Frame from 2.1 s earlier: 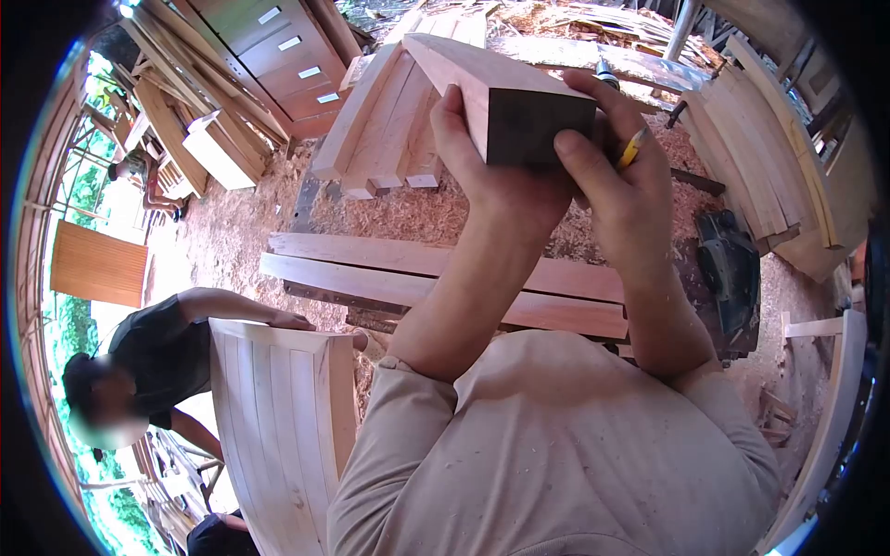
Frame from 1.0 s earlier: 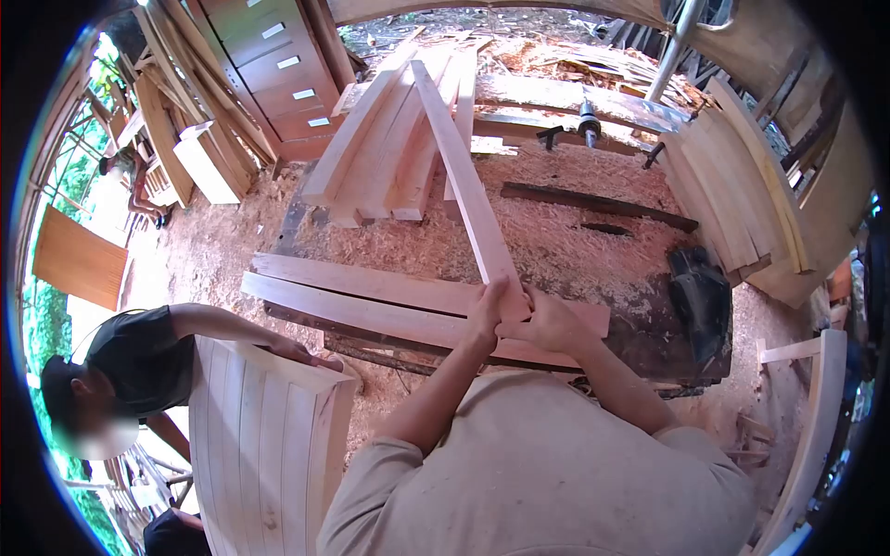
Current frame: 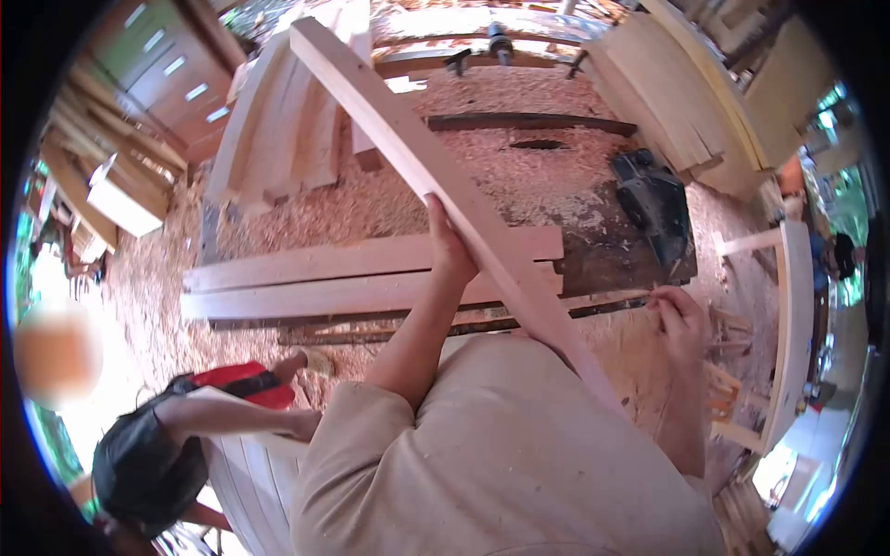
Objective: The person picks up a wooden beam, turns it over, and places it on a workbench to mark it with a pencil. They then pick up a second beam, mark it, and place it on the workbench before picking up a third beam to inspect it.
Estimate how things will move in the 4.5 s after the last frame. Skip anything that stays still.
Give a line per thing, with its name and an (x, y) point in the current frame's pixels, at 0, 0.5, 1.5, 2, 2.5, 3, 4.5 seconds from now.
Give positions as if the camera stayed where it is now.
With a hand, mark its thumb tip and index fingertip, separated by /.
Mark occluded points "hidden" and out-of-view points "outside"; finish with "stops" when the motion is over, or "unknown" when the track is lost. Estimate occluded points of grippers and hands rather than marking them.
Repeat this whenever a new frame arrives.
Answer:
pale wooden beam: (452, 195) (374, 262) (453, 311) (379, 267) (370, 258) (372, 256) (439, 244)
pale wooden beam: (360, 58) (360, 58) (360, 58) (360, 58) (360, 58) (360, 58) (504, 73)
left hand: (421, 196)/(467, 187) (367, 264)/(412, 220) (367, 307)/(376, 270) (320, 258)/(336, 252) (328, 237)/(318, 264) (346, 229)/(330, 261) (557, 110)/(565, 132)
right hand: (658, 301)/(654, 284) (417, 239)/(409, 240) (645, 250)/(640, 254) (610, 207)/(607, 201) (544, 206)/(542, 205) (552, 206)/(551, 208) (576, 147)/(558, 130)

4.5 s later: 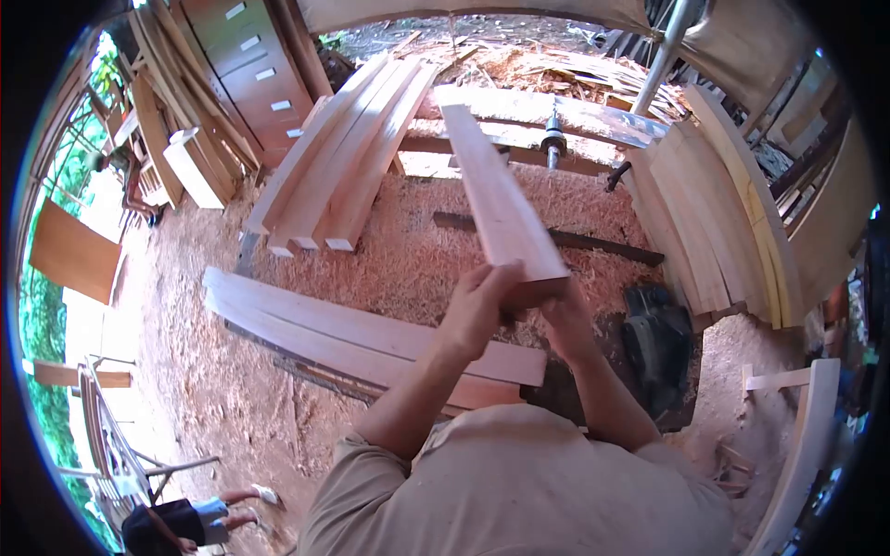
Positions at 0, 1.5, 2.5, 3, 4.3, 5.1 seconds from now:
pale wooden beam: (496, 195) (449, 177) (495, 174) (490, 152) (436, 290) (432, 323)
yellow pencil: hidden (560, 376) (572, 307) (577, 268) hidden (450, 209)
left hand: (511, 256)/(525, 278) (441, 232)/(473, 219) (471, 230)/(513, 212) (451, 233)/(482, 218) (410, 412)/(418, 403) (402, 489)/(404, 459)
right hand: (542, 291)/(535, 267) (520, 386)/(557, 333) (506, 328)/(547, 268) (469, 287)/(512, 255) (523, 370)/(517, 352) (439, 209)/(447, 211)

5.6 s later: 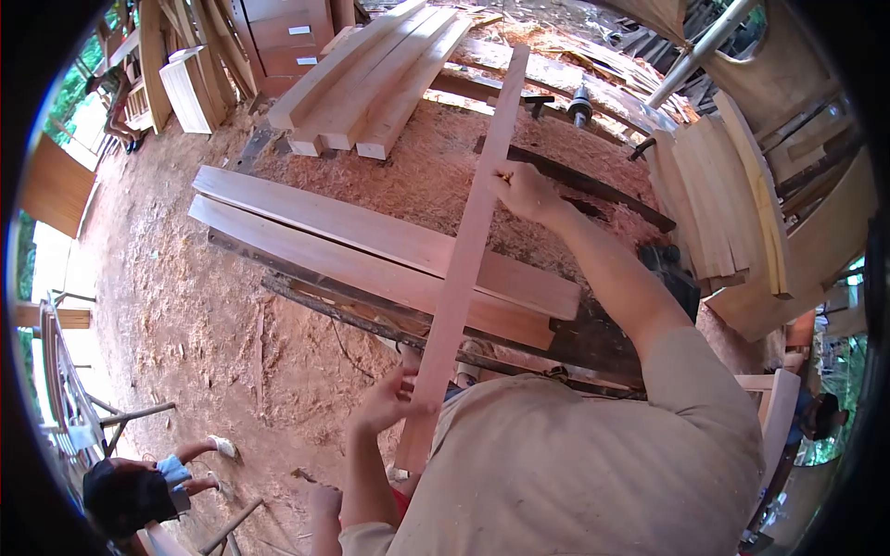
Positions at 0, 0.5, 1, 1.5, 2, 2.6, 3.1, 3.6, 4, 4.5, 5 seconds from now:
pale wooden beam: (473, 234) (474, 229) (472, 229) (465, 227) (439, 262) (439, 280) (433, 273) (436, 271) (447, 247) (461, 264) (468, 245)
yellow pencil: (501, 175) (561, 266) (556, 279) (554, 280) (548, 276) (539, 348) (530, 403) hidden hidden hidden (509, 350)
left hand: (432, 405)/(420, 371) (472, 319)/(452, 299) (468, 328)/(450, 310) (449, 327)/(444, 299) (424, 317)/(456, 309) (420, 308)/(457, 302) (415, 306)/(421, 309) (438, 402)/(406, 401) (453, 411)/(435, 407) (438, 433)/(426, 408) (404, 438)/(402, 422)
right hand: (497, 166)/(499, 168) (547, 246)/(534, 243) (540, 286)/(542, 273) (538, 285)/(541, 276) (534, 287)/(536, 276) (503, 417)/(502, 398) (511, 416)/(510, 390) (450, 345)/(447, 332) (467, 351)/(450, 353) (457, 348)/(428, 371) (487, 357)/(493, 347)

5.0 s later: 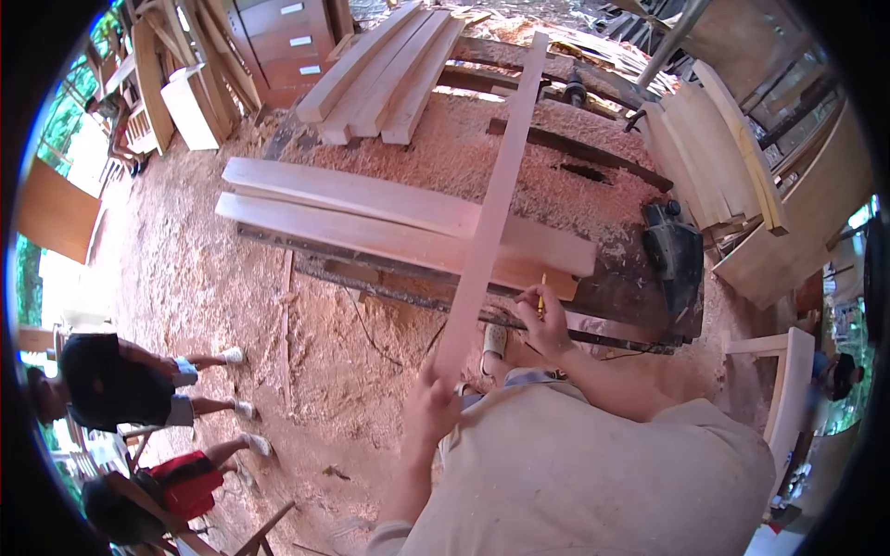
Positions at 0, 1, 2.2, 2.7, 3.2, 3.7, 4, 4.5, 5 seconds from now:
pale wooden beam: (496, 202) (523, 230) (455, 245) (446, 283) (420, 312) (404, 292) (401, 278) (408, 261) (413, 269)
yellow pencil: (542, 292) hidden hidden hidden hidden (616, 282) hidden hidden hidden
left hand: (452, 390)/(449, 373) (381, 353)/(375, 334) (240, 305)/(249, 281) (273, 215)/(287, 209) (288, 209)/(292, 216) (300, 208)/(313, 226) (332, 226)/(343, 228) (385, 178)/(379, 184) (410, 183)/(404, 195)
right hand: (523, 300)/(527, 292) (563, 254)/(564, 222) (648, 161)/(626, 142) (695, 303)/(678, 290) (623, 310)/(615, 301) (601, 275)/(603, 279) (594, 251)/(589, 269) stops

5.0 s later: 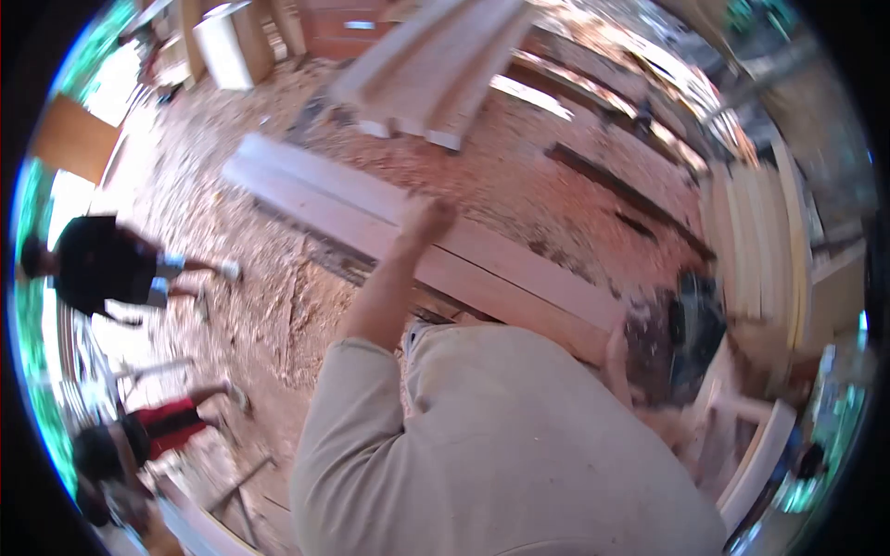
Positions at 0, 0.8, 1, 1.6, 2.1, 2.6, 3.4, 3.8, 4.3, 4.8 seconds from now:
pale wooden beam: (456, 234) (504, 251) (556, 255) (490, 228) (437, 240) stops
pale wooden beam: (434, 268) (417, 275) stops
pale wooden beam: (445, 69) (445, 69) (445, 69) (445, 69) (445, 69) (496, 77) (586, 79) (589, 72) (615, 83) (606, 80)
yellow pencil: hidden (652, 322) (639, 308) hidden hidden hidden hidden hidden hidden hidden
left hand: (451, 201)/(442, 211) (464, 219)/(445, 219) (462, 218)/(444, 219) (458, 206)/(441, 213) (405, 103)/(409, 113) (460, 144)/(480, 141) (606, 98)/(621, 147) (600, 68)/(636, 133) (589, 63)/(663, 152) (603, 71)/(654, 137)
right hand: (624, 312)/(608, 322) (663, 329)/(657, 328) (652, 310)/(647, 312) (635, 290)/(628, 282) (610, 293)/(620, 287) (609, 294)/(616, 289) (642, 156)/(618, 147) (656, 142)/(629, 136) (693, 149)/(665, 139) (690, 138)/(649, 133)

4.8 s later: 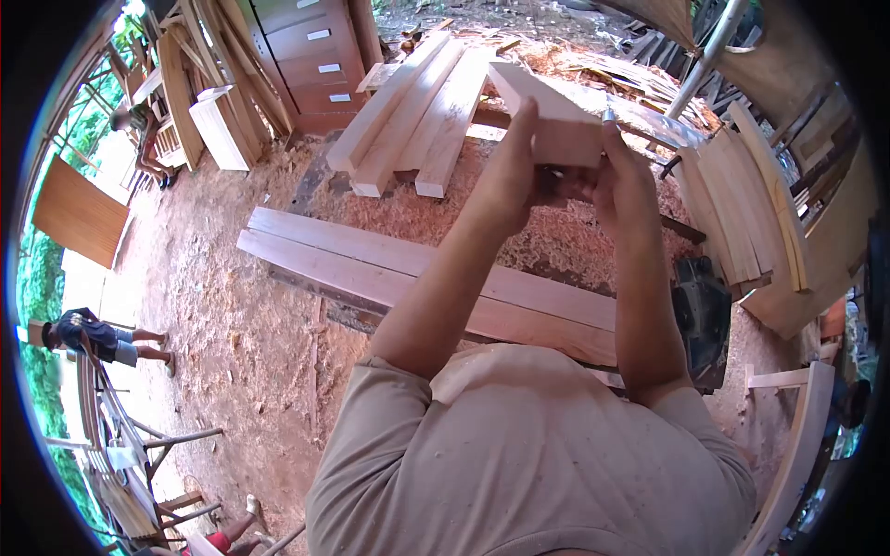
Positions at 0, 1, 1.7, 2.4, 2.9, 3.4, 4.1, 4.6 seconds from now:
pale wooden beam: (544, 101) (419, 270) (428, 286) (430, 288) (423, 283) (481, 327) (562, 260) (607, 224)
yellow pencil: hidden (516, 255) (442, 190) (430, 250) (501, 377) hidden hidden hidden
left hand: (517, 94)/(579, 133) (391, 426)/(391, 417) (398, 421)/(409, 427) (402, 417)/(413, 428) (430, 456)/(417, 443) (551, 461)/(531, 436) (684, 443)/(706, 412) (702, 416)/(714, 391)
right hand: (607, 122)/(578, 132) (523, 244)/(513, 248) (431, 188)/(434, 192) (423, 251)/(425, 250) (487, 371)/(483, 373) (540, 412)/(501, 419) (698, 307)/(678, 328) (701, 333)/(651, 323)

